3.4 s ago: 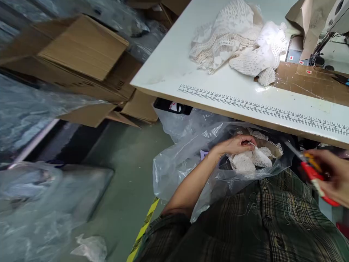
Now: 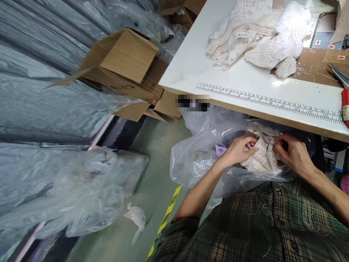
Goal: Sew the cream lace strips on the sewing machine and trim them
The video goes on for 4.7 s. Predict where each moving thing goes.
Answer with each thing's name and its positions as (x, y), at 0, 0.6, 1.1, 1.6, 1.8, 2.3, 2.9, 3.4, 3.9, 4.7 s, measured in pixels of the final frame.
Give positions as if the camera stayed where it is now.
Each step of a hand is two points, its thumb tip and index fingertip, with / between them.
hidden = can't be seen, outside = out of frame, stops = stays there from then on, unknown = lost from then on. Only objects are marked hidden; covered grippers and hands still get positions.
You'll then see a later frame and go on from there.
bundle of cream lace strips: (263, 154) (262, 155) (262, 155) (262, 156) (262, 156) (263, 158) (263, 157) (265, 153) (272, 156) (282, 163)
left hand: (257, 148)/(257, 145) (253, 163)/(253, 162) (256, 158)/(254, 157) (257, 151)/(253, 154) (258, 151)/(254, 155) (257, 150)/(254, 154) (256, 155)/(254, 155) (262, 144)/(256, 151) (262, 144)/(260, 148) (266, 149)/(264, 153)
right hand: (276, 145)/(273, 146) (263, 151)/(264, 148) (272, 154)/(265, 147) (268, 157)/(269, 162) (262, 159)/(265, 160) (267, 159)/(268, 166) (265, 158)/(271, 163) (270, 151)/(273, 147) (279, 171)/(282, 180) (288, 195)/(291, 200)

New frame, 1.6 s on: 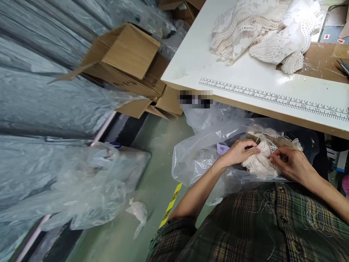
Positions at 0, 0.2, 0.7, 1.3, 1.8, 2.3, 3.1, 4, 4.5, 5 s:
bundle of cream lace strips: (265, 154) (265, 155) (266, 156) (266, 155) (268, 152) (276, 154) (285, 162) (276, 156) (281, 162) (277, 161)
left hand: (260, 149)/(255, 152) (261, 149)/(257, 153) (260, 148)/(256, 152) (259, 153)/(257, 153) (265, 143)/(259, 150) (265, 143)/(262, 147) (269, 148)/(266, 152) (268, 150)/(275, 146) (272, 152)/(275, 151) (271, 161)/(273, 149)
right hand: (271, 155)/(272, 160) (265, 157)/(268, 159) (270, 157)/(271, 164) (268, 156)/(275, 161) (273, 149)/(276, 146) (283, 170)/(285, 179) (292, 193)/(294, 199) (290, 151)/(289, 149) (275, 172)/(269, 177) (287, 156)/(283, 161)

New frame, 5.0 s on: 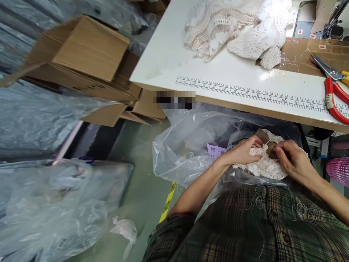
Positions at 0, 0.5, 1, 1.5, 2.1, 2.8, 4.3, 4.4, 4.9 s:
bundle of cream lace strips: (266, 156) (263, 159) (266, 160) (264, 157) (253, 153) (254, 151) (259, 150) (259, 151) (256, 151)
left hand: (261, 157)/(261, 145) (263, 147)/(256, 145) (265, 159)/(261, 150) (255, 158)/(254, 150) (253, 146)/(248, 137) (249, 143)/(248, 138) (261, 158)/(256, 158) (259, 156)/(257, 159) (251, 150)/(251, 148)
right hand: (274, 151)/(271, 155) (268, 157)/(265, 151) (276, 164)/(268, 160) (268, 149)/(268, 153) (256, 140)/(250, 145) (251, 139)/(257, 145) (253, 146)/(260, 156) (252, 148)/(258, 153) (257, 147)/(259, 149)

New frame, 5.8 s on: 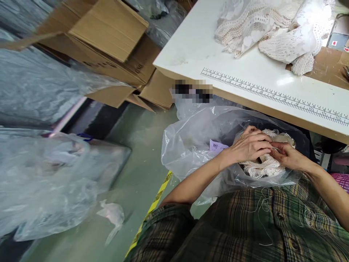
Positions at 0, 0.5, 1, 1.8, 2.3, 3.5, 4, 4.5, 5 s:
left hand: (269, 149)/(270, 148) (264, 151)/(267, 150) (263, 149)/(262, 151) (264, 147)/(264, 149) (262, 147)/(259, 150) (266, 148)/(266, 148) (265, 148)/(267, 146) (262, 147)/(263, 148) (263, 144)/(267, 139)
right hand: (265, 150)/(261, 151) (270, 150)/(275, 151) (269, 149)/(269, 149) (269, 147)/(266, 147) (270, 145)/(267, 147) unknown

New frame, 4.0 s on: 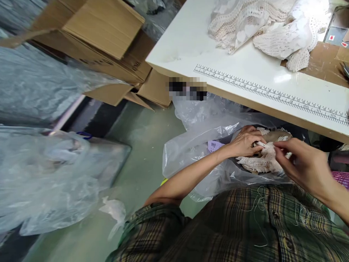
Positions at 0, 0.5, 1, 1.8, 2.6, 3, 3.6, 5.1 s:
left hand: (262, 146)/(265, 145) (259, 145)/(260, 146) (260, 142)/(264, 137) (261, 145)/(262, 143) (260, 144)/(261, 144) (261, 147)/(260, 148) (263, 147)/(263, 146) (262, 150)/(263, 149)

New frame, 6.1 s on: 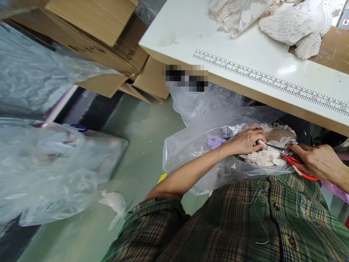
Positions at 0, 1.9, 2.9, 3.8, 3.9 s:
bundle of cream lace strips: (270, 147) (271, 147) (259, 140) (265, 141) (264, 141)
left hand: (264, 145)/(264, 144) (273, 166)/(269, 159) (257, 143)/(248, 141) (254, 143)/(247, 139) (253, 144)/(247, 139)
right hand: (289, 158)/(291, 152) (295, 152)/(284, 138) (266, 154)/(258, 150) (277, 171)/(280, 178) (277, 171)/(281, 180)

